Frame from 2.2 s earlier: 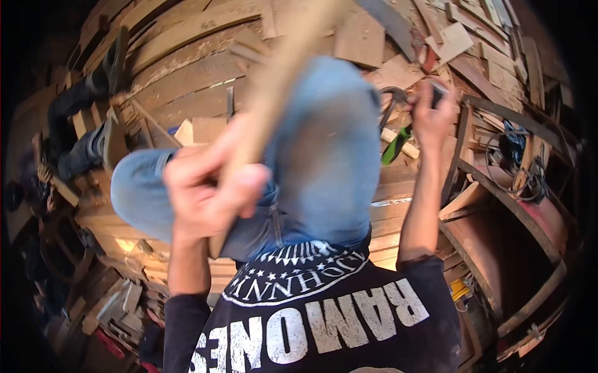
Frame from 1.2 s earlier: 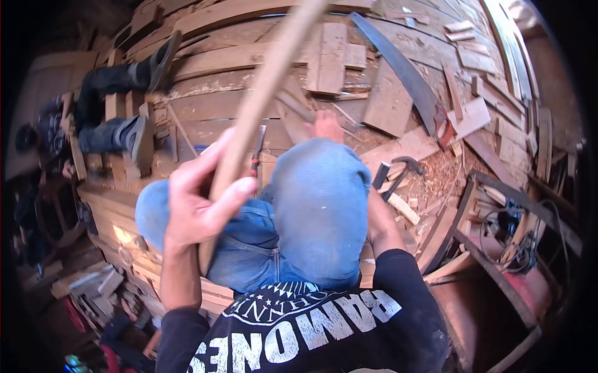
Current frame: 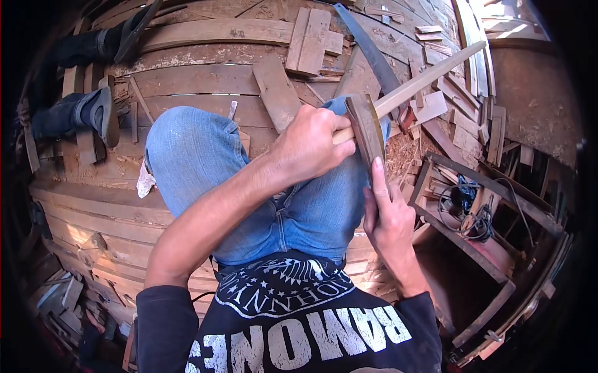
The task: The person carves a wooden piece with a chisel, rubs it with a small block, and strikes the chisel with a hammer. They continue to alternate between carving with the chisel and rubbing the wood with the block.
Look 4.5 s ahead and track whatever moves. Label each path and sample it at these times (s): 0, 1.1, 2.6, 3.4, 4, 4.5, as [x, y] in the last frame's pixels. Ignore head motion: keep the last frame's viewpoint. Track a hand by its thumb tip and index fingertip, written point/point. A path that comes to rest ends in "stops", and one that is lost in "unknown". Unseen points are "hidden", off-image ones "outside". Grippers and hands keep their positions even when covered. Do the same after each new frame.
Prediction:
long curved pale wooden slat: [383, 105] [370, 132] [390, 92] [401, 159] [416, 189] [413, 198]
dark wooden sanding block wrapped in sandpaper: [373, 154] [387, 182] [565, 135] [483, 162] [444, 215] [429, 240]
left hand: [352, 144]/[353, 124] [351, 159]/[357, 128] [282, 181]/[285, 185] [295, 223]/[298, 187] [388, 204]/[413, 172] [389, 211]/[413, 182]
right hand: [373, 192]/[377, 158] [377, 189]/[391, 158] [517, 82]/[504, 63] [474, 119]/[468, 132] [453, 242]/[429, 205] [430, 248]/[418, 223]

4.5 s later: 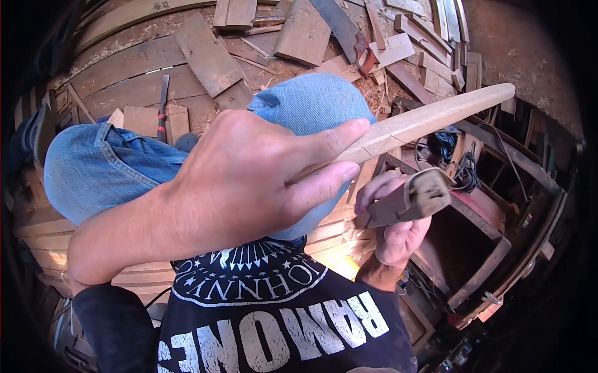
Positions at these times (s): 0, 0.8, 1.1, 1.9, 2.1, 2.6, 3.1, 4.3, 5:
dark wooden sanding block wrapped in sandpaper: [404, 203] [374, 192] [379, 189] [384, 183] [386, 185] [389, 184] [388, 185] [398, 191] [393, 181]
right hand: [402, 227]/[382, 183] [375, 197]/[383, 166] [371, 194]/[393, 154] [381, 188]/[394, 154] [381, 186]/[393, 153] [378, 187]/[389, 157] [374, 189]/[392, 159] [392, 197]/[402, 172] [372, 190]/[396, 157]

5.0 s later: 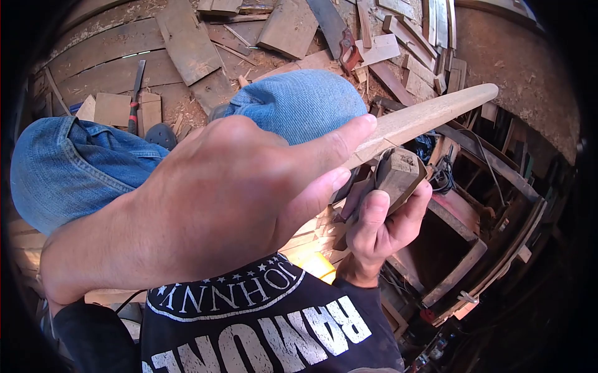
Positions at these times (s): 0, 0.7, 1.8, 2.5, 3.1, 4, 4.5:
long curved pale wooden slat: [363, 151] [361, 152] [353, 154] [339, 148] [248, 177] [324, 115] [314, 126]
dark wooden sanding block wrapped in sandpaper: [385, 189] [378, 194] [430, 168] [428, 180] [343, 194] [319, 212] [347, 197]
left hand: [316, 174]/[356, 120] [318, 173]/[355, 121] [299, 184]/[350, 117] [315, 183]/[358, 112] [248, 177]/[262, 157] [380, 6]/outside [398, 3]/[368, 24]
right hand: [364, 199]/[388, 163] [371, 194]/[392, 160] [392, 144]/[459, 132] [449, 194]/[446, 134] [338, 202]/[347, 174] [293, 219]/[308, 211] [320, 207]/[347, 154]

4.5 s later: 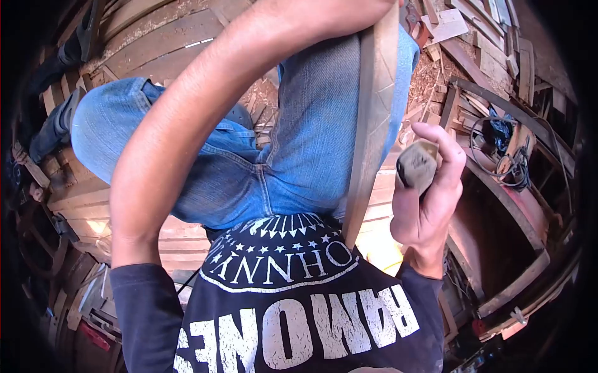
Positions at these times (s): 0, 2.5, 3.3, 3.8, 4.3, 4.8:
long curved pale wooden slat: [377, 89] [375, 85] [379, 79] [382, 78] stops
dark wooden sanding block wrapped in sandpaper: [416, 171] [406, 156] [411, 151] [412, 149] [410, 149] [428, 160]
right hand: [386, 179]/[416, 122] [375, 163]/[403, 118] [378, 162]/[406, 117] [380, 159]/[407, 113] [382, 156]/[408, 109] [370, 168]/[438, 105]

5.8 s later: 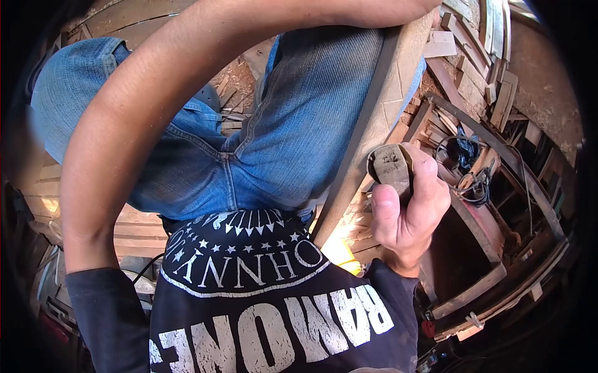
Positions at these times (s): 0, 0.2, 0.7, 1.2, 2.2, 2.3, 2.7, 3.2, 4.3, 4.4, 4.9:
long curved pale wooden slat: [397, 79] [397, 81] [393, 84] [392, 92] [392, 91] [394, 88] [395, 84] [394, 73] [428, 169] [445, 167] [420, 96]
dark wooden sanding block wrapped in sandpaper: [392, 173] [392, 173] [388, 175] [404, 171] [401, 169] [435, 154] [443, 157] [446, 160] [471, 174] [490, 151] [481, 89]
right hand: [358, 186]/[393, 145] [356, 180]/[395, 142] [355, 178]/[395, 145] [366, 175]/[402, 143] [379, 166]/[406, 137] [415, 155]/[430, 130] [413, 124]/[465, 113] [427, 130]/[451, 108] [541, 123]/[507, 83] [540, 101]/[512, 70] [529, 56]/[507, 39]

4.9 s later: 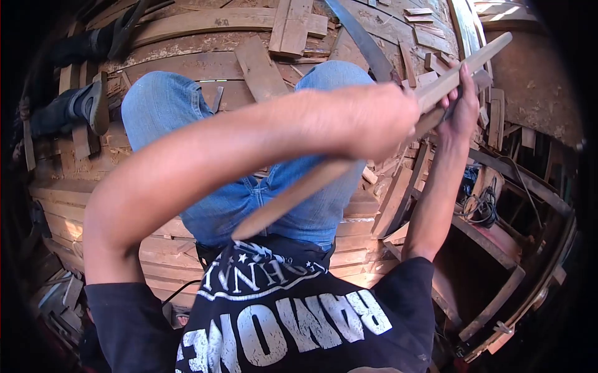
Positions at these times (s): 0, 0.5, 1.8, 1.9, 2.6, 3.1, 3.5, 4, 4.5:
long curved pale wooden slat: [388, 131] [309, 127] [275, 138] [274, 139] [269, 140] stops
dark wooden sanding block wrapped in sandpaper: [437, 112] [415, 170] [368, 156] [368, 156] [367, 153] [368, 151] [371, 152] [368, 156] [374, 156]
left hand: [407, 129]/[394, 109] [325, 134]/[348, 110] [315, 140]/[338, 117] [319, 140]/[340, 114] [320, 138]/[334, 112] [316, 139]/[327, 117] [315, 139]/[325, 118] [321, 134]/[332, 113] [320, 137]/[333, 116]
right hand: [465, 66]/[448, 63] [403, 159]/[426, 142] [356, 162]/[366, 123] [357, 162]/[365, 122] [351, 157]/[360, 116] [351, 155]/[361, 112] [355, 157]/[364, 117] [353, 158]/[363, 119] [356, 163]/[374, 120]

